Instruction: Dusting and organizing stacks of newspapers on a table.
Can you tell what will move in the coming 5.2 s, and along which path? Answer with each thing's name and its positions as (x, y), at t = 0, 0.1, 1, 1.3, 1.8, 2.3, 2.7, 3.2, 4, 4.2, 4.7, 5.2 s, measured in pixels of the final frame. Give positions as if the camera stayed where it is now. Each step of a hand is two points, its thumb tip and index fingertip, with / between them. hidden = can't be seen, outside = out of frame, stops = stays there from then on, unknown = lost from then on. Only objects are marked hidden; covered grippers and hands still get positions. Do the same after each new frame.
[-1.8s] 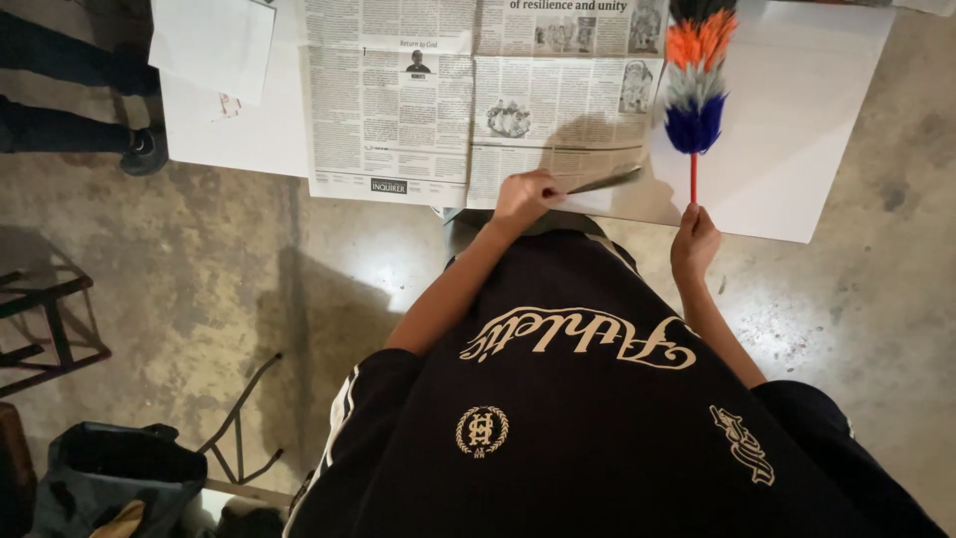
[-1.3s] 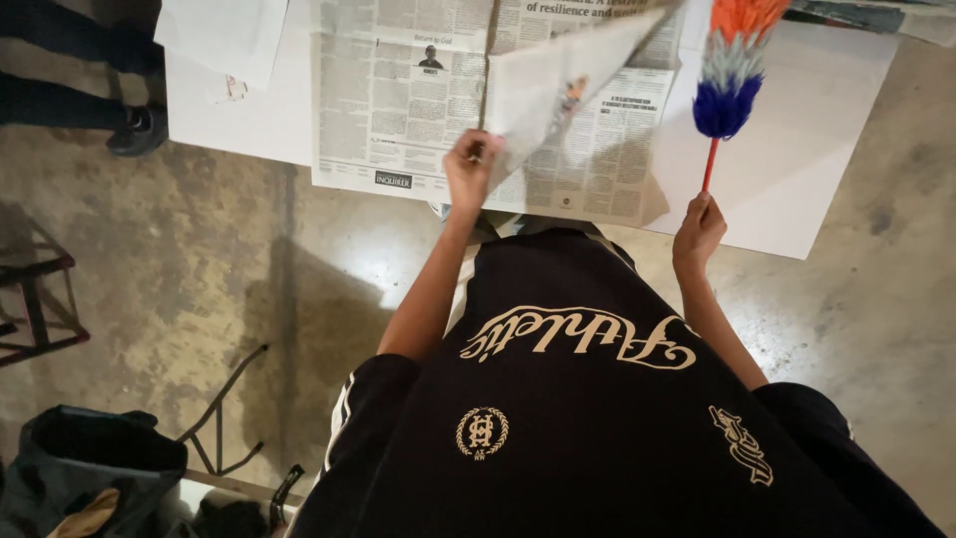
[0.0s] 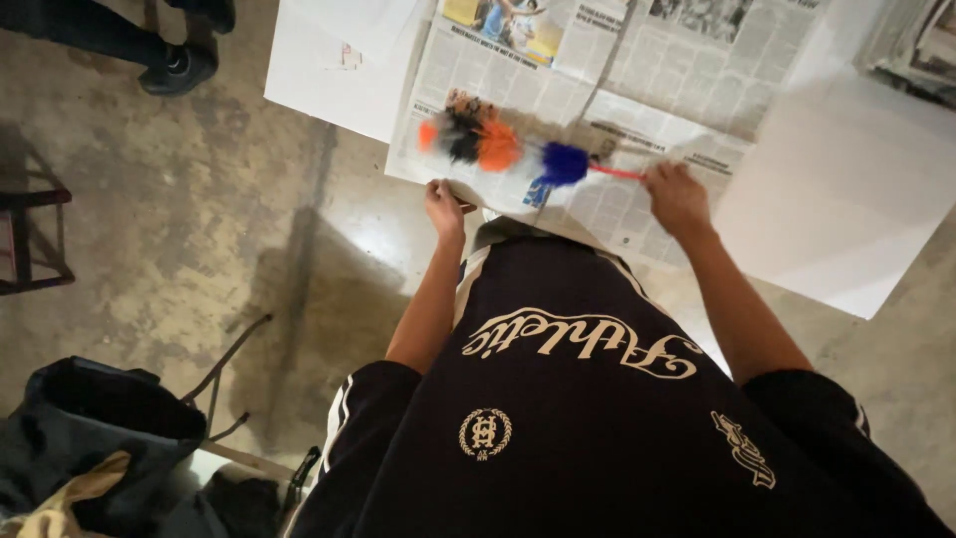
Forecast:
multicolored feather duster: (535, 155) (557, 111) (573, 126) (573, 88) outside outside (782, 26) (804, 62) (805, 130) (813, 120) (853, 125) (860, 117)
open newspaper: (586, 99) (591, 99) (610, 98) (609, 84) (609, 73) (607, 71) (597, 77) (587, 91) (588, 79) (589, 76) (594, 76) (610, 86)
left hand: (441, 178)/(447, 179) (446, 176)/(451, 178) (455, 173)/(454, 182) (454, 173)/(453, 174) (451, 174)/(457, 174) (456, 168)/(458, 174) (453, 169)/(449, 178) (450, 166)/(447, 176) (611, 216)/(622, 195) (644, 237)/(657, 223) (653, 225)/(649, 221) (570, 137)/(569, 139)
right hand: (647, 184)/(650, 178) (655, 173)/(659, 158) (674, 176)/(678, 164) (678, 152)/(680, 153) (705, 65)/(699, 67) (693, 89)/(691, 92) (751, 149)/(748, 145) (772, 181)/(773, 176) (782, 237)/(767, 250) (785, 225)/(769, 244) (797, 230)/(776, 249) (799, 222)/(777, 244)

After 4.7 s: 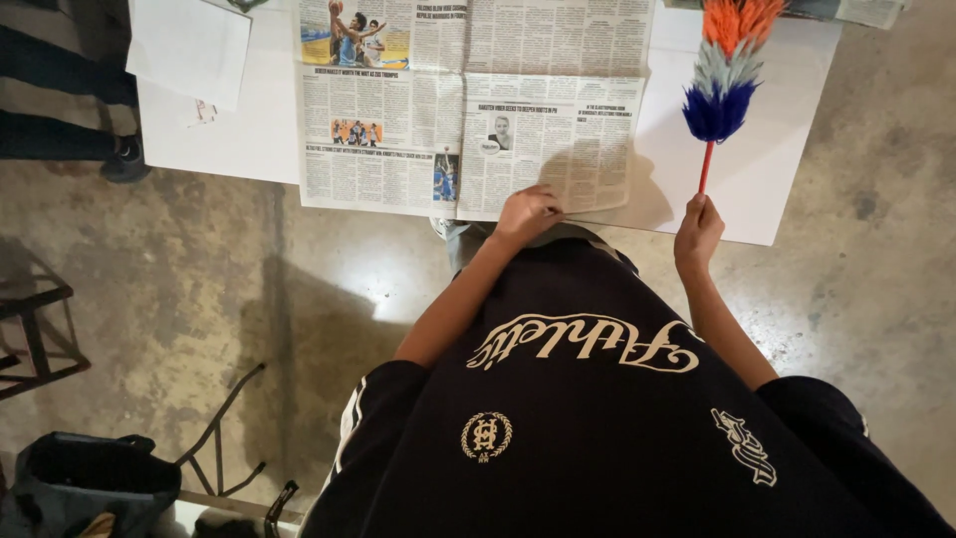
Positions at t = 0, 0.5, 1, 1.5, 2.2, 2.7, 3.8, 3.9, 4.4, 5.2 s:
multicolored feather duster: (724, 79) (727, 70) (575, 95) (463, 190) outside outside (682, 117) (672, 114) (684, 95) (687, 83)
open newspaper: (465, 90) (484, 95) (486, 94) (488, 91) (479, 83) (476, 87) (468, 95) (468, 95) (462, 88) (463, 98)
left hand: (562, 216)/(558, 213) (456, 152)/(457, 153) (371, 206)/(374, 215) (372, 208)/(378, 214) (369, 205)/(373, 212) (367, 207)/(371, 212) (400, 192)/(381, 190) (460, 189)/(447, 175) (550, 216)/(550, 211) (534, 191)/(529, 183)
right hand: (701, 192)/(689, 214) (699, 184)/(687, 210) (633, 182)/(635, 191) (571, 176)/(571, 171) (543, 48)/(557, 67) (595, 78)/(599, 92) (699, 217)/(698, 236) (692, 213)/(689, 232) (684, 200)/(677, 225) (678, 191)/(666, 218)

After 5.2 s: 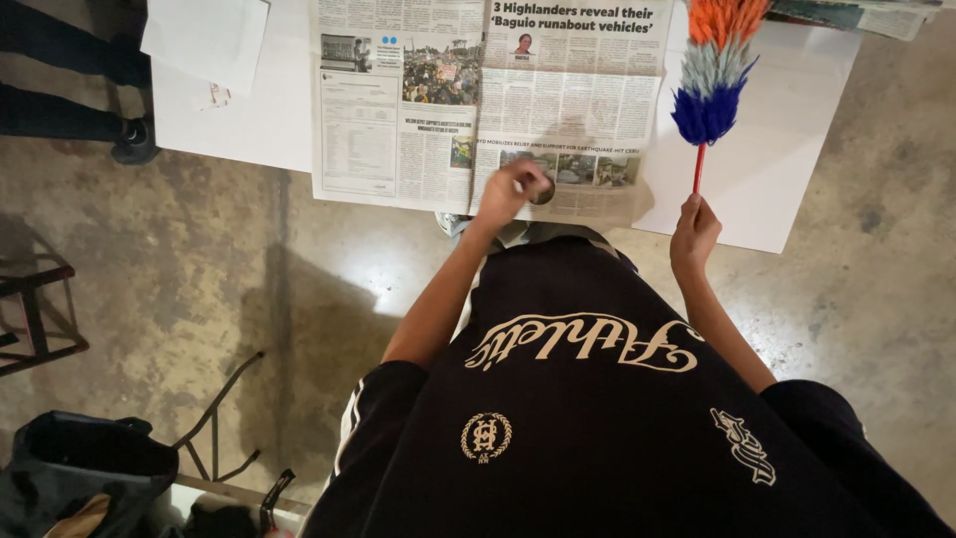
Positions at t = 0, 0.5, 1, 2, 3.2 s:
multicolored feather duster: (711, 82) (710, 86) (706, 86) (671, 74) (446, 122)
open newspaper: (481, 90) (473, 90) (473, 90) (493, 95) (527, 65)
left hand: (549, 188)/(545, 180) (572, 222)/(573, 215) (568, 220)/(570, 217) (382, 156)/(381, 156) (391, 201)/(400, 197)
right hand: (696, 193)/(682, 220) (695, 196)/(682, 223) (694, 195)/(681, 221) (670, 188)/(662, 213) (569, 101)/(566, 91)

